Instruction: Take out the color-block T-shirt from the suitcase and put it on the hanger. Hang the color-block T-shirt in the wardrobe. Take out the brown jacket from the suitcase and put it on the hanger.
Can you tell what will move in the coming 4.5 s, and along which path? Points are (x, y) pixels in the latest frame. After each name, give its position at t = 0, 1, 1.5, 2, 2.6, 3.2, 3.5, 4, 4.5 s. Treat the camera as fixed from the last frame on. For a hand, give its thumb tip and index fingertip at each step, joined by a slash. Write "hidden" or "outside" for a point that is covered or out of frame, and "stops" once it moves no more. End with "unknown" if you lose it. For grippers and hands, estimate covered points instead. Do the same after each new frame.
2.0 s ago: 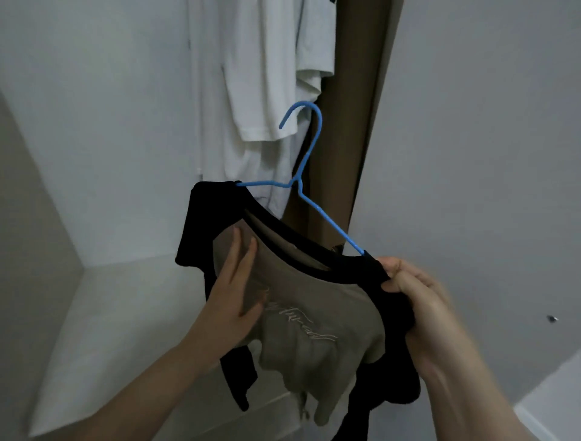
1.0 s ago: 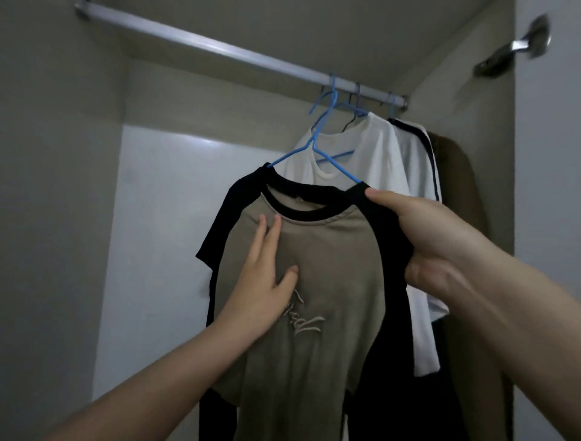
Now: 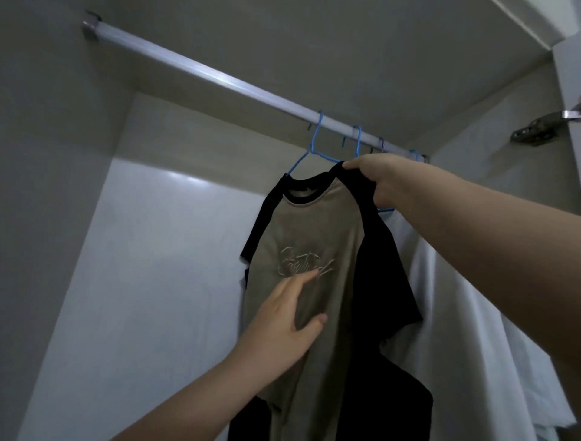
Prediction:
olive and black color-block T-shirt: (318, 305) (306, 316) outside hidden hidden hidden hidden hidden hidden
left hand: (326, 312)/(321, 266) outside unknown
right hand: (341, 168)/(343, 176) outside unknown

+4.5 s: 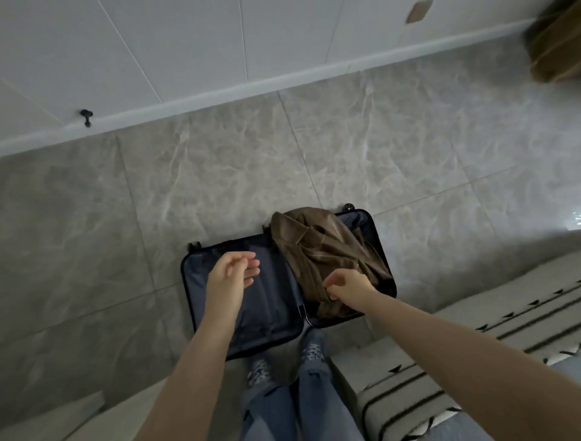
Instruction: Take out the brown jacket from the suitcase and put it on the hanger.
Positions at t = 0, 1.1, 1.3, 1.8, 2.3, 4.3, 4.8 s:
brown leather jacket: (325, 255) (325, 255) (328, 255) (345, 264) (408, 300) hidden hidden
left hand: (241, 261)/(255, 258) (249, 279)/(257, 279) (249, 275)/(259, 273) (303, 277)/(319, 274) (366, 307)/(375, 301) unknown
right hand: (329, 288)/(323, 287) (289, 253)/(295, 246) (291, 262)/(300, 256) (360, 278)/(365, 288) (508, 296)/(548, 331) unknown

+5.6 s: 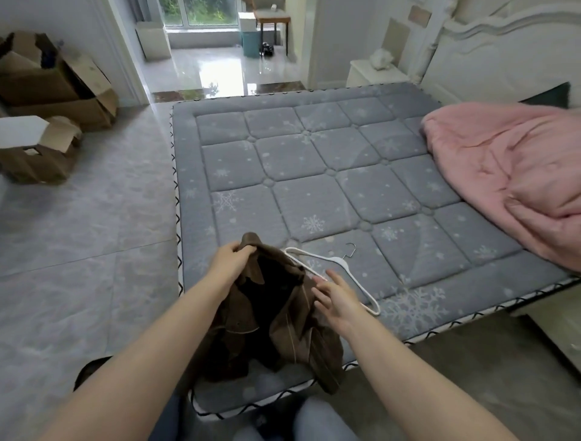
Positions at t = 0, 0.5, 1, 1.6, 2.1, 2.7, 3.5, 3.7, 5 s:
brown leather jacket: (268, 318) (295, 295) (301, 278) (285, 285) (283, 287) (280, 297) (262, 312) (264, 309) (267, 319)
white hanger with metal hook: (334, 268) (334, 268) (334, 268) (335, 268) (331, 265) (304, 235) (285, 280) (273, 276) (260, 244)
left hand: (255, 244)/(257, 250) (293, 244)/(284, 254) (306, 274)/(281, 257) (273, 290)/(256, 279) (254, 291)/(240, 293) (222, 298)/(221, 311) (180, 274)/(183, 269) (190, 267)/(192, 254) (206, 264)/(193, 266)
right hand: (318, 289)/(323, 270) (332, 285)/(330, 272) (355, 276)/(350, 273) (349, 286)/(344, 285) (341, 275)/(344, 269) (317, 251)/(321, 260) (303, 274)/(329, 289) (287, 276)/(311, 295) (291, 295)/(292, 264)

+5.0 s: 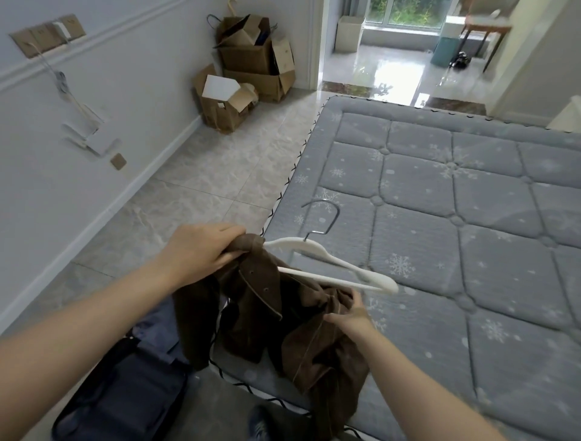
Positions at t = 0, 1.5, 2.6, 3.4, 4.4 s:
brown leather jacket: (277, 327) (265, 310) (237, 294) (257, 290) hidden
white hanger with metal hook: (307, 256) (266, 218) (239, 191) (244, 159) hidden
left hand: (243, 249)/(235, 245) (184, 207)/(181, 204) (159, 205)/(162, 199) (63, 197)/(126, 185) unknown
right hand: (319, 320)/(340, 292) (402, 244)/(396, 240) (290, 204)/(302, 192) (320, 175)/(338, 190) unknown

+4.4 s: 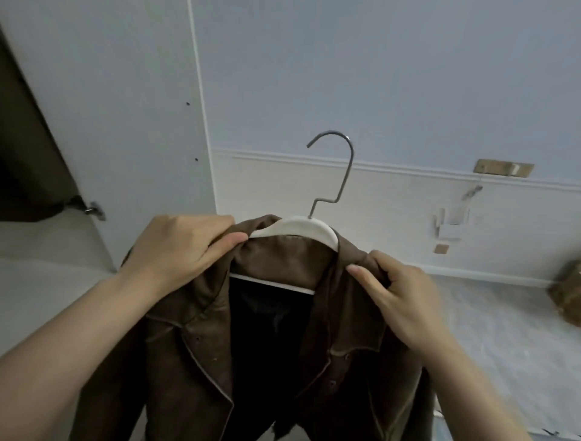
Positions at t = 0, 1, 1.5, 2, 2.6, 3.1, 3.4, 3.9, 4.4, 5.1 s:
brown leather jacket: (268, 341) (36, 234) outside outside outside outside outside outside outside outside
white hanger with metal hook: (298, 238) (12, 149) outside outside hidden hidden hidden hidden hidden hidden
left hand: (240, 231)/(216, 242) outside outside outside unknown
right hand: (350, 266)/(383, 285) (104, 175)/(136, 185) outside/(11, 126) outside unknown

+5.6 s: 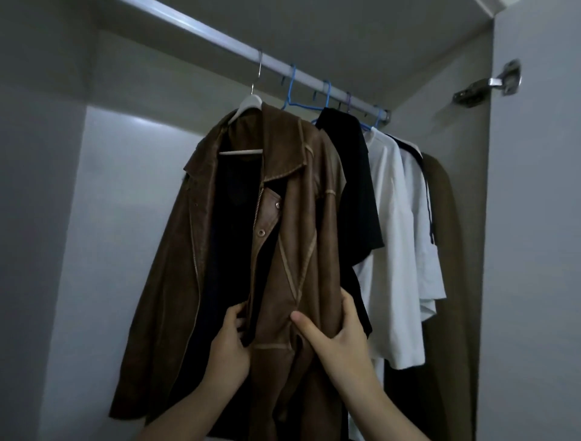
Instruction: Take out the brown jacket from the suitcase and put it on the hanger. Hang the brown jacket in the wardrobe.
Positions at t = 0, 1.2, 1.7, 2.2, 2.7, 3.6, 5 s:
right hand: (292, 315)/(320, 284) outside unknown

